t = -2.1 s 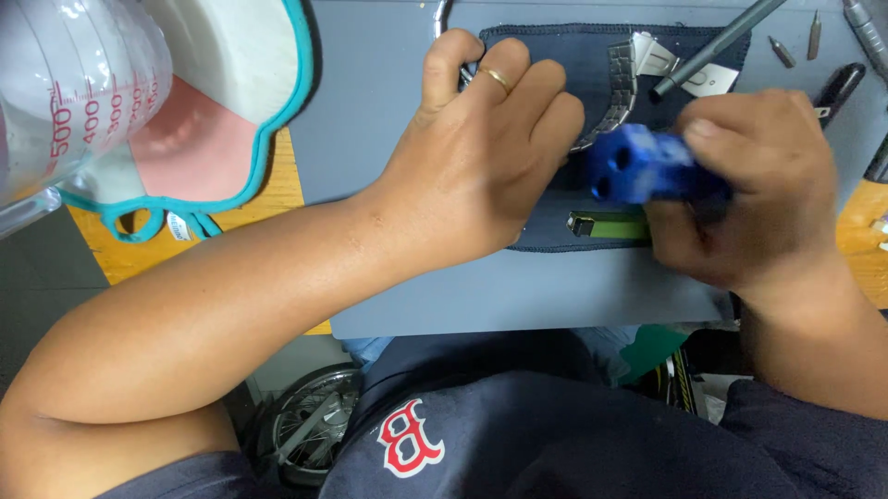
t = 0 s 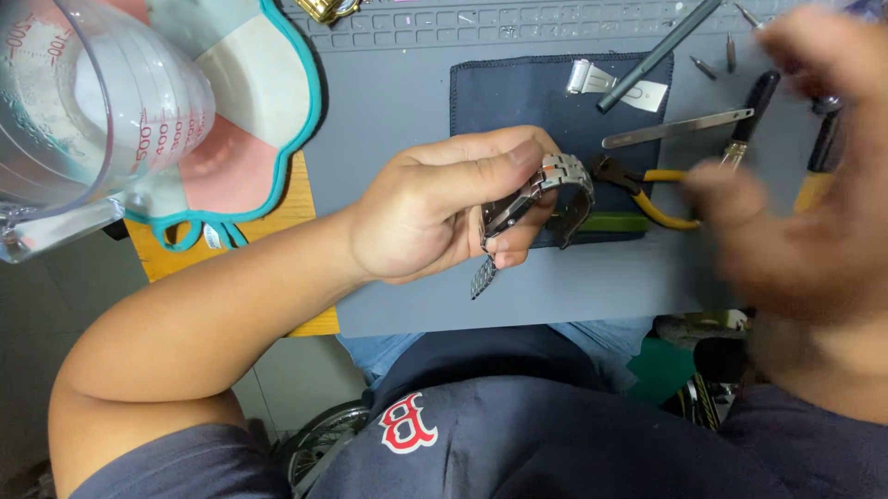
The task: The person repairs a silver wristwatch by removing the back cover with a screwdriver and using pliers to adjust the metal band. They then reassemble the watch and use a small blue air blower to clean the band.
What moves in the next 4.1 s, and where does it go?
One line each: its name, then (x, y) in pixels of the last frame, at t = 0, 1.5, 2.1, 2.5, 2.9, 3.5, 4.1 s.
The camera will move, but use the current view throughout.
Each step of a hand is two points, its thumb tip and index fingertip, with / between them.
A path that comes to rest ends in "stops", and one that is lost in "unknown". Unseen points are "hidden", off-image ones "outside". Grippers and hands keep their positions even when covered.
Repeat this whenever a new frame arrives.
silver wristwatch with metal band: (516, 205) (536, 155) (543, 114) (522, 94) (537, 108) (543, 120) (548, 118)
left hand: (528, 156)/(542, 199) (543, 173)/(551, 156) (535, 127)/(571, 121) (512, 88)/(565, 90) (534, 134)/(575, 79) (540, 131)/(580, 31) (532, 146)/(571, 82)
right hand: (635, 203)/(722, 60) (607, 167)/(609, 142) (732, 23)/outside outside (677, 82)/(668, 65) (823, 8)/outside (606, 241)/(609, 198)

